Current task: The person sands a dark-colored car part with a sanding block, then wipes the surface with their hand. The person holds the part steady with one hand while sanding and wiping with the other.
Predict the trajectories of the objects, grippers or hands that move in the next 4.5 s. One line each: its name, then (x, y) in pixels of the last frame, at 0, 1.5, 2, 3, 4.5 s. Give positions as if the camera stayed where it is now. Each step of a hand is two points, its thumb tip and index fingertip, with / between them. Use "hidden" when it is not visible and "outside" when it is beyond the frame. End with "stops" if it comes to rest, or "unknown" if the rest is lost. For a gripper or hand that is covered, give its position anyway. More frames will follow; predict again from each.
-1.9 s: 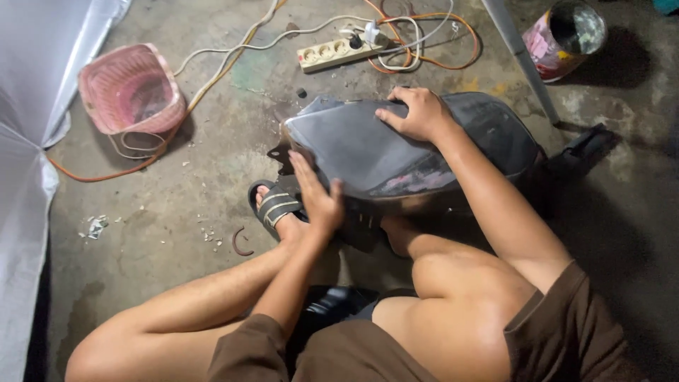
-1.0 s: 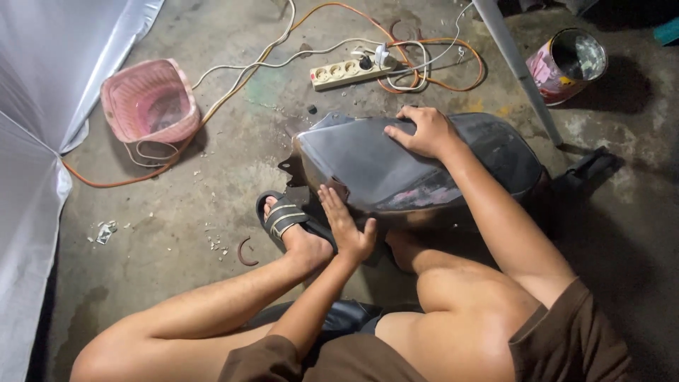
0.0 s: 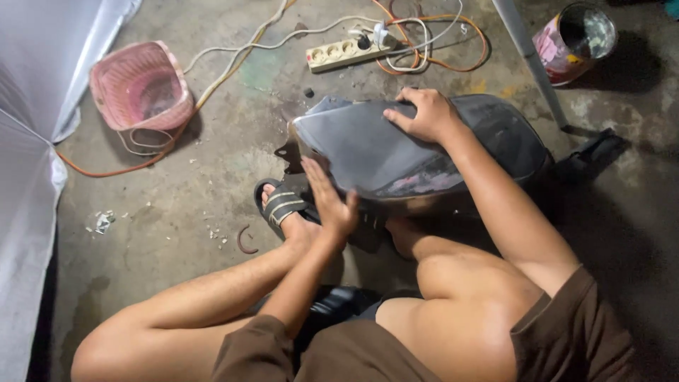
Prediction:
small brown sanding block: (319, 168) (313, 165) (312, 157) (319, 195) (313, 156)
left hand: (360, 194)/(314, 161) (339, 170)/(301, 154) (340, 167)/(305, 148) (329, 192)/(316, 179) (348, 175)/(311, 149)

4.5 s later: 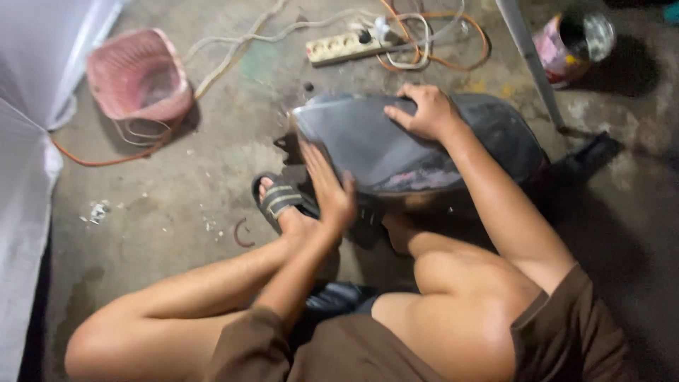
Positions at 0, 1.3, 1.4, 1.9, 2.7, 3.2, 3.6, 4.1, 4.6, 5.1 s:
small brown sanding block: (317, 154) hidden hidden hidden (329, 150) (324, 160) (320, 168) hidden hidden hidden
left hand: (352, 172)/(315, 146) (324, 170)/(300, 148) (349, 182)/(310, 160) (338, 157)/(306, 137) (365, 172)/(326, 142) (332, 153)/(299, 135) (354, 176)/(316, 156) (329, 159)/(302, 153) (305, 129)/(307, 150) (312, 124)/(302, 150)

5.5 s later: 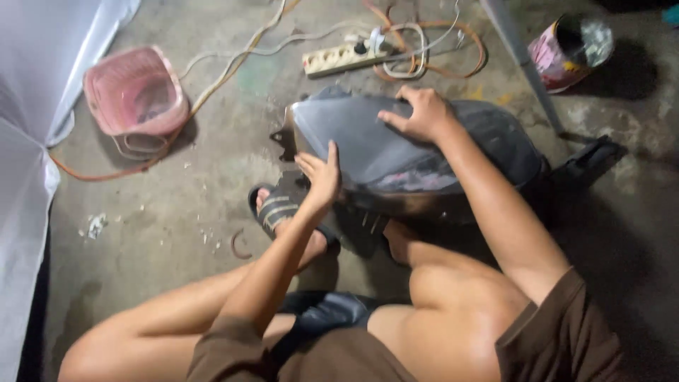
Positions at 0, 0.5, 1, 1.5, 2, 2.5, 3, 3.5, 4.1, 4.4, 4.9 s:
small brown sanding block: hidden (323, 155) (334, 168) (322, 152) (314, 120) (312, 118) (330, 165) (321, 163) (313, 142) (308, 132) (302, 114)
left hand: (332, 141)/(302, 155) (373, 187)/(324, 150) (380, 208)/(336, 166) (369, 186)/(325, 148) (358, 155)/(317, 119) (355, 151)/(315, 116) (373, 203)/(333, 160) (363, 200)/(322, 162) (371, 175)/(342, 127) (356, 156)/(322, 119) (340, 141)/(309, 107)

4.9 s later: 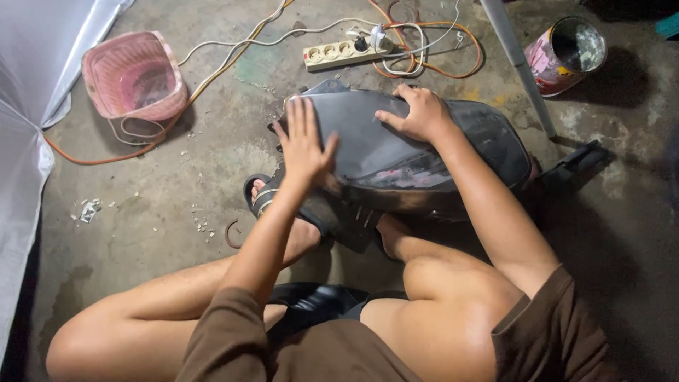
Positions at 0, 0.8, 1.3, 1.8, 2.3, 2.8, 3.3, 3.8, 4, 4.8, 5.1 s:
small brown sanding block: (301, 107) (328, 127) (325, 132) (318, 129) (329, 122) (325, 127) (331, 132) (328, 133) (327, 133) (319, 133) (310, 106)
left hand: (339, 135)/(309, 100) (366, 167)/(336, 122) (363, 178)/(331, 130) (360, 172)/(323, 127) (364, 165)/(339, 120) (359, 168)/(333, 123) (365, 174)/(341, 127) (367, 178)/(336, 131) (340, 133)/(308, 96) (361, 174)/(329, 129) (345, 139)/(317, 102)

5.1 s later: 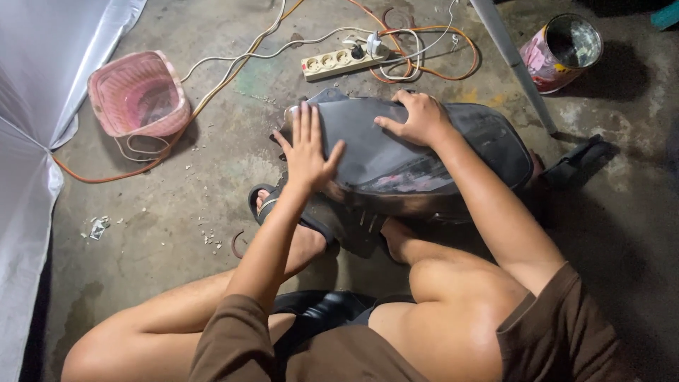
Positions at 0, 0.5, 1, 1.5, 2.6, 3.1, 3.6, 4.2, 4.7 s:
small brown sanding block: (309, 112) (302, 106) (311, 106) hidden (339, 139) (320, 147) (299, 123) (319, 161) hidden
left hand: (345, 145)/(315, 108) (340, 135)/(308, 98) (350, 141)/(320, 102) (340, 141)/(311, 100) (366, 189)/(345, 138) (358, 178)/(324, 141) (338, 142)/(299, 116) (360, 184)/(320, 155) (337, 152)/(299, 134)

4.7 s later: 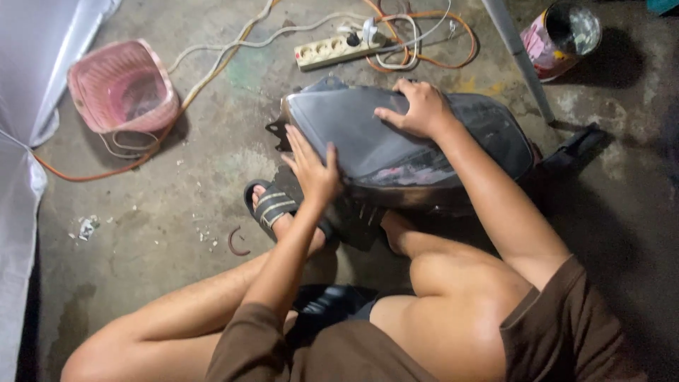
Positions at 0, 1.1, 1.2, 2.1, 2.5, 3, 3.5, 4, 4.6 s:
small brown sanding block: hidden hidden hidden hidden hidden hidden hidden (316, 179) (303, 135)
left hand: (334, 146)/(294, 127) (353, 182)/(308, 156) (337, 161)/(299, 135) (350, 187)/(308, 152) (330, 157)/(294, 132) (358, 196)/(310, 162) (353, 185)/(310, 156) (335, 194)/(302, 158) (345, 166)/(310, 132)

